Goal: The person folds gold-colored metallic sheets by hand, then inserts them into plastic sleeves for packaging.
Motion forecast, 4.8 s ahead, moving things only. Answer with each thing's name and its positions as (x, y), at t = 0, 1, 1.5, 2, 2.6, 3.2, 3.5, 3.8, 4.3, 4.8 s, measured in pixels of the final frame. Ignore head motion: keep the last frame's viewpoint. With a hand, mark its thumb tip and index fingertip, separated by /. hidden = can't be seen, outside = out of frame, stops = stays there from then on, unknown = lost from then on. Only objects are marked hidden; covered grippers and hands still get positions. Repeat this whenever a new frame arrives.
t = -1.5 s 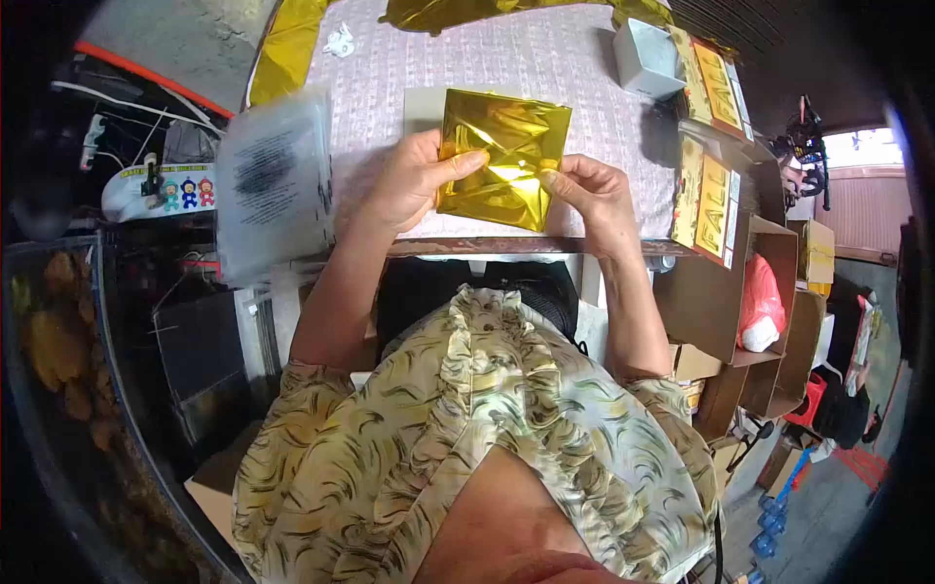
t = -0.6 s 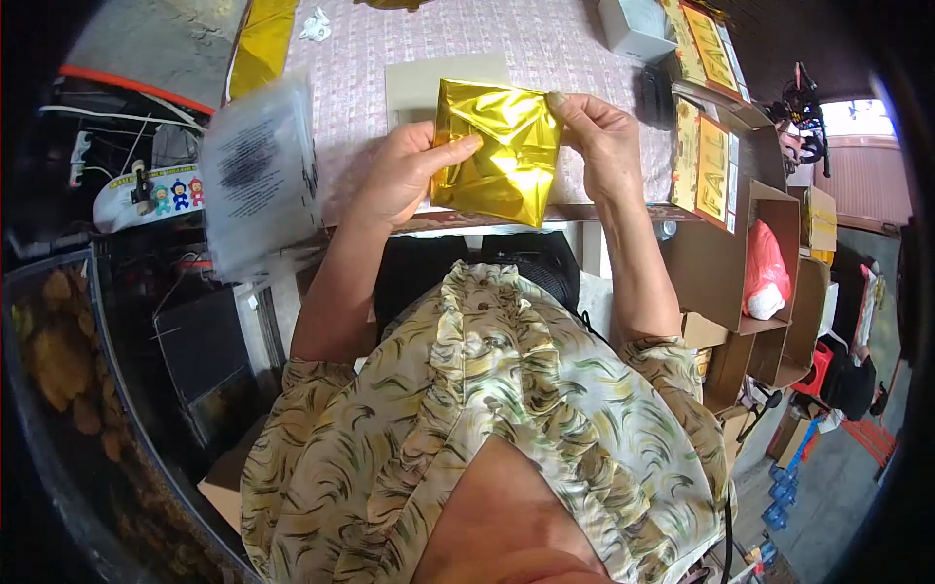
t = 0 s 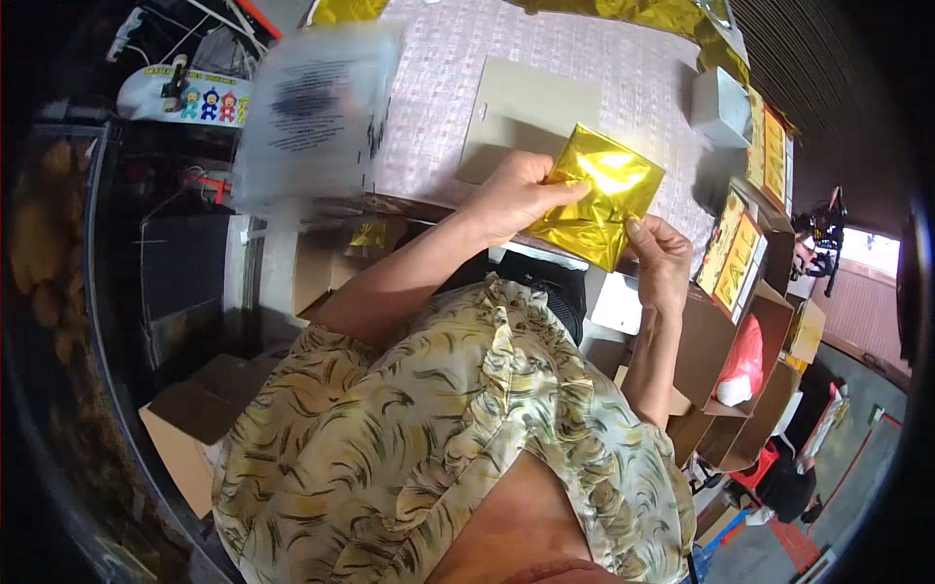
folded gold foil sheet: (599, 196) (672, 164) (671, 162) (673, 176) (611, 149) (540, 130) stops
left hand: (585, 191)/(588, 189) (450, 32)/(436, 37) outside (543, 106)/(538, 103) (491, 90)/(507, 76) (547, 140)/(564, 114) (554, 151)/(572, 111) stops
right hand: (630, 223)/(625, 219) (689, 194)/(677, 179) (692, 196)/(681, 181) (689, 211)/(684, 203) (646, 183)/(634, 173) (574, 136)/(571, 143) (575, 136)/(573, 145) (597, 136)/(600, 139) (593, 134)/(600, 152) (580, 140)/(581, 146)

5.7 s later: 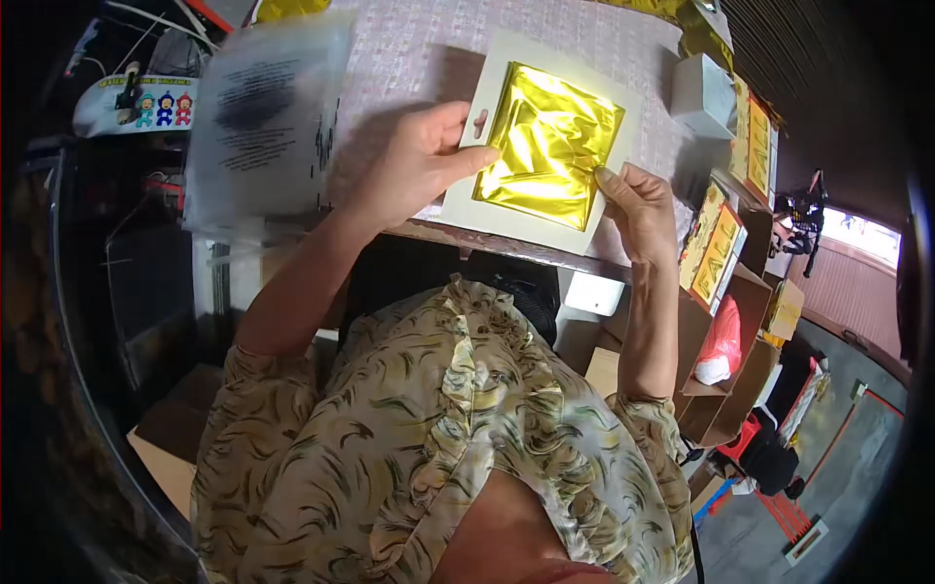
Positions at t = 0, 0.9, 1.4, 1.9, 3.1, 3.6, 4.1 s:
folded gold foil sheet: (549, 146) (600, 205) (620, 211) (616, 202) (561, 188) (545, 170) (540, 174)
cardboard backing card: (542, 143) (590, 202) (608, 208) (605, 198) (550, 188) (534, 168) (530, 173)
left hand: (496, 154)/(506, 133) (727, 83)/(732, 78) (706, 71)/(715, 71) (712, 81)/(716, 80) (249, 88)/(260, 73) (251, 180)/(250, 158) (254, 162)/(254, 154)
right hand: (604, 171)/(593, 175) (639, 235)/(630, 229) (652, 241)/(645, 238) (647, 234)/(638, 229) (603, 230)/(595, 220) (587, 214)/(579, 194) (583, 215)/(576, 205)

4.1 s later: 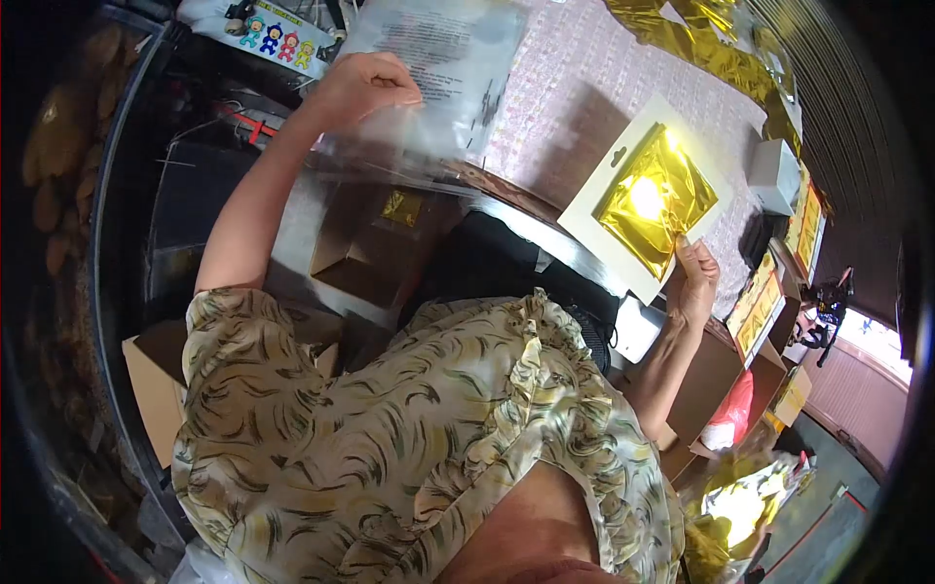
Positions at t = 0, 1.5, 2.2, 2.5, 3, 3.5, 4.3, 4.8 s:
folded gold foil sheet: (656, 200) (698, 224) (707, 229) (714, 237) (705, 230) (702, 223) (698, 237) (677, 220)
cardboard backing card: (647, 197) (692, 219) (701, 225) (707, 233) (699, 227) (697, 221) (691, 237) (672, 221)
clear plastic sleeve: (416, 91) (576, 120) (588, 109) (582, 114) (597, 119) (608, 113) (603, 122) (597, 121)
left hand: (409, 98)/(410, 91) (605, 150)/(588, 134) (605, 144)/(601, 123) (594, 165)/(585, 135) (620, 168)/(598, 137) (616, 168)/(599, 141) (616, 164)/(600, 148) (623, 161)/(610, 159)
right hand: (682, 242)/(678, 233) (712, 266)/(704, 254) (717, 274)/(711, 261) (725, 282)/(719, 271) (718, 275)/(712, 269) (716, 268)/(714, 254) (719, 273)/(712, 269) (706, 245)/(700, 243)

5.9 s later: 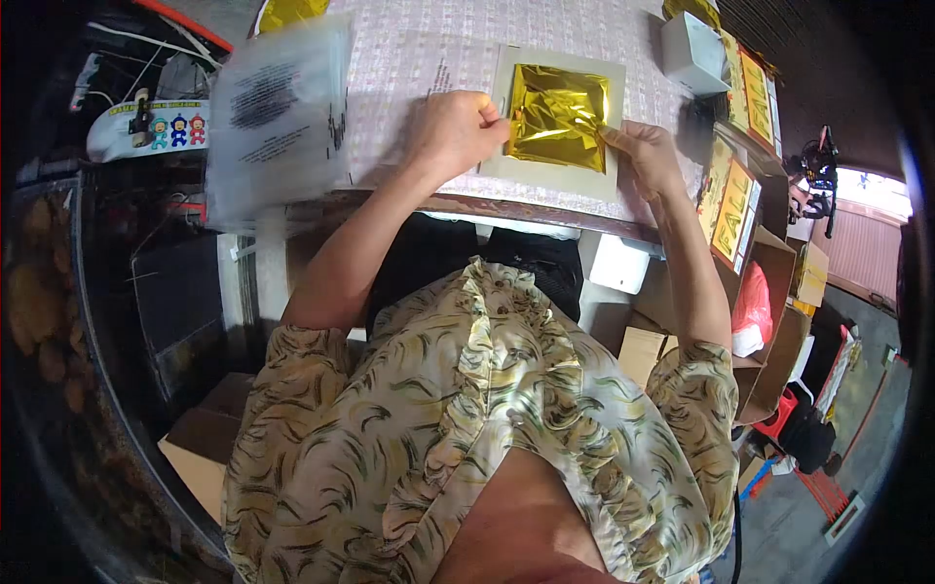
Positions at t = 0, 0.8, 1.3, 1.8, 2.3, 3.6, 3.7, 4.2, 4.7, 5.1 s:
folded gold foil sheet: (558, 117) (529, 104) (575, 68) (559, 110) (529, 116) (506, 103) (507, 103) (499, 101) (526, 93) (539, 101)
cardboard backing card: (554, 123) (525, 109) (565, 71) (549, 109) (521, 117) (499, 109) (501, 108) (493, 102) (519, 95) (533, 101)
clear plastic sleeve: (446, 99) (437, 98) (495, 48) (469, 93) (452, 103) (468, 101) (473, 103) (476, 103) (509, 98) (532, 98)
left hand: (504, 126)/(488, 129) (495, 115)/(478, 120) (500, 143)/(527, 148) (450, 82)/(516, 61) (421, 79)/(476, 57) (458, 57)/(503, 52) (452, 60)/(502, 49) (512, 82)/(542, 66) (445, 70)/(486, 57) (448, 95)/(468, 82)
right hand: (604, 134)/(597, 138) (569, 116)/(564, 119) (622, 108)/(611, 104) (615, 141)/(602, 133) (585, 142)/(574, 138) (570, 132)/(567, 133) (570, 132)/(565, 132) (561, 130)/(568, 134) (588, 128)/(587, 128) (600, 134)/(608, 136)

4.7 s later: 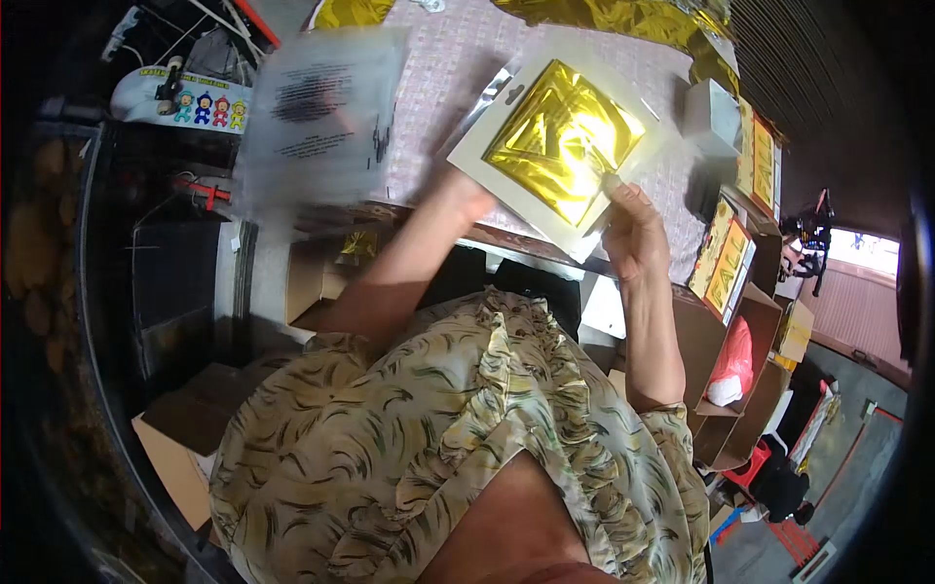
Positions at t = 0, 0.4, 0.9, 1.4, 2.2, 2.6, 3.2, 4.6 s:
folded gold foil sheet: (565, 142) (576, 151) (576, 180) (580, 197) (579, 182) (574, 188) (554, 193) (547, 198)
cardboard backing card: (558, 142) (570, 150) (570, 180) (574, 195) (574, 180) (568, 187) (550, 190) (544, 193)
clear plastic sleeve: (549, 143) (570, 147) (570, 177) (574, 192) (571, 179) (567, 185) (549, 188) (545, 189)
left hand: (497, 106)/(533, 101) (498, 131)/(515, 122) (519, 158)/(542, 79) (510, 193)/(537, 99) (507, 172)/(523, 125) (503, 195)/(518, 118) (493, 140)/(508, 139) (490, 126)/(517, 129)
right hand: (615, 182)/(612, 181) (623, 188)/(630, 190) (629, 205)/(639, 209) (628, 221)/(636, 220) (632, 208)/(642, 208) (625, 214)/(633, 215) (609, 210)/(618, 210) (600, 210)/(610, 212)

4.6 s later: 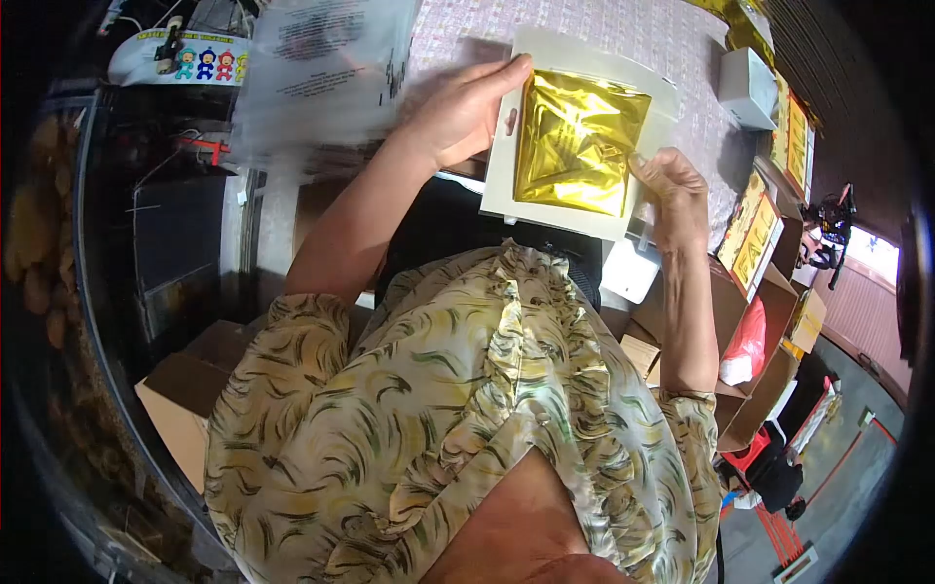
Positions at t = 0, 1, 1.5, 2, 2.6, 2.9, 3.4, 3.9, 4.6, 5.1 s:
folded gold foil sheet: (580, 143) (589, 137) (609, 137) (598, 139) (593, 127) (572, 119) (559, 109) (559, 109) (618, 120) (651, 155)
cardboard backing card: (576, 139) (584, 133) (604, 130) (595, 132) (586, 117) (566, 113) (551, 107) (551, 107) (601, 104) (643, 136)
clear plastic sleeve: (577, 134) (587, 128) (611, 125) (601, 128) (589, 109) (568, 108) (553, 102) (553, 102) (605, 92) (646, 121)
left hand: (520, 59)/(549, 67) (619, 65)/(607, 55) (628, 58)/(609, 72) (613, 45)/(608, 68) (571, 53)/(568, 54) (550, 46)/(536, 39) (545, 144)/(554, 61) (529, 29)/(493, 4) (611, 18)/(618, 19) (663, 63)/(665, 57)
right hand: (636, 163)/(646, 166) (651, 143)/(664, 146) (682, 164)/(677, 140) (668, 159)/(667, 147) (674, 114)/(668, 110) (648, 95)/(641, 96) (561, 126)/(599, 73) unknown

